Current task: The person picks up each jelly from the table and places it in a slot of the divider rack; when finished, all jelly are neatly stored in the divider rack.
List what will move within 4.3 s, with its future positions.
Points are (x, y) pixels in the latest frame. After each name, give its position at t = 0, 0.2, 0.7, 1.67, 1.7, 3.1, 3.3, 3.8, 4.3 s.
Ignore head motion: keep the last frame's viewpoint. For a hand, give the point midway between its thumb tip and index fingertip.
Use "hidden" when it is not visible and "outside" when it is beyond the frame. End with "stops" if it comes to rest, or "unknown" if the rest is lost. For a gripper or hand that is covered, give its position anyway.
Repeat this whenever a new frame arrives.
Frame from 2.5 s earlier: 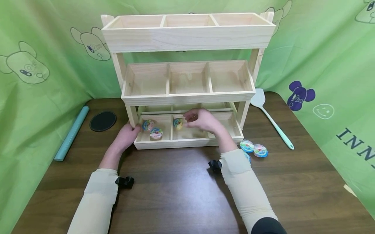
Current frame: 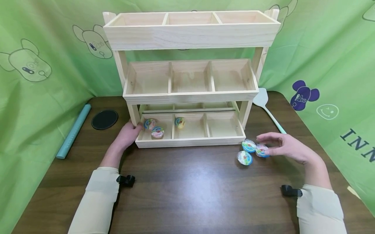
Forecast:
orange jelly cup: (262, 151) (262, 151) (262, 150) (263, 149) (264, 148) (245, 133) (238, 134) (229, 131) (217, 128)
right hand: (266, 145) (266, 149) (265, 151) (266, 150) (266, 150) (247, 135) (240, 136) (230, 131) (218, 130)

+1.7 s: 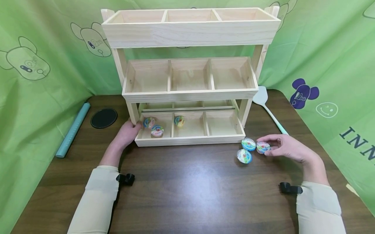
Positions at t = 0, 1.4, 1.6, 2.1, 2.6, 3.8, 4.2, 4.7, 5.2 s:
orange jelly cup: (263, 147) (244, 131) (238, 133) (229, 129) (217, 127) (196, 125) (192, 127) (190, 128) (189, 129)
right hand: (266, 148) (246, 134) (240, 134) (229, 130) (218, 128) (197, 127) (193, 129) stops

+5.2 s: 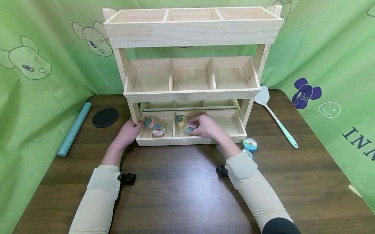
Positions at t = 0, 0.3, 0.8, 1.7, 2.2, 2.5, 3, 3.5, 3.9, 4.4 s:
green jelly cup: (250, 144) (250, 144) (250, 144) (250, 144) (250, 144) (250, 144) (250, 144) (250, 144) (254, 140) (255, 132)
right hand: (191, 129) (192, 127) (206, 114) (241, 124) (254, 132) (255, 140) (254, 145) (254, 146) (257, 141) (259, 133)

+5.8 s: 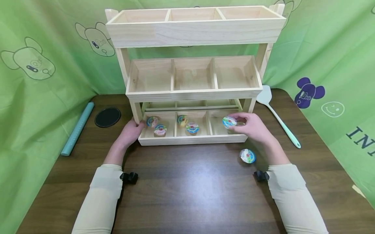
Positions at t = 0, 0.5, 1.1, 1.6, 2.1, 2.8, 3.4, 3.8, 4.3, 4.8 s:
green jelly cup: (229, 122) (223, 118) (216, 118) stops
right hand: (232, 123) (226, 120) (219, 118) (219, 119) (222, 119) (231, 120) (246, 128) (252, 138) (252, 152) (250, 159)

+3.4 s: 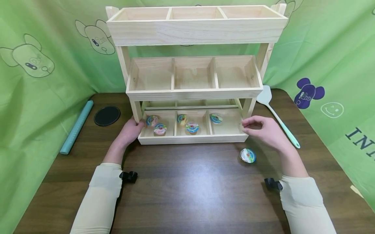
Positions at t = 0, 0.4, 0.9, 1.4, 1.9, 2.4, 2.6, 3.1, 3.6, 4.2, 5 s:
jelly cup with white and blue lid: (248, 155) (248, 155) (248, 155) (248, 155) (247, 155) (246, 149) (245, 145) (241, 133) (234, 125) (229, 125) (227, 126)
right hand: (246, 128) (252, 138) (252, 151) (249, 159) (249, 158) (248, 150) (247, 146) (243, 133) (236, 126) (230, 126) (228, 127)

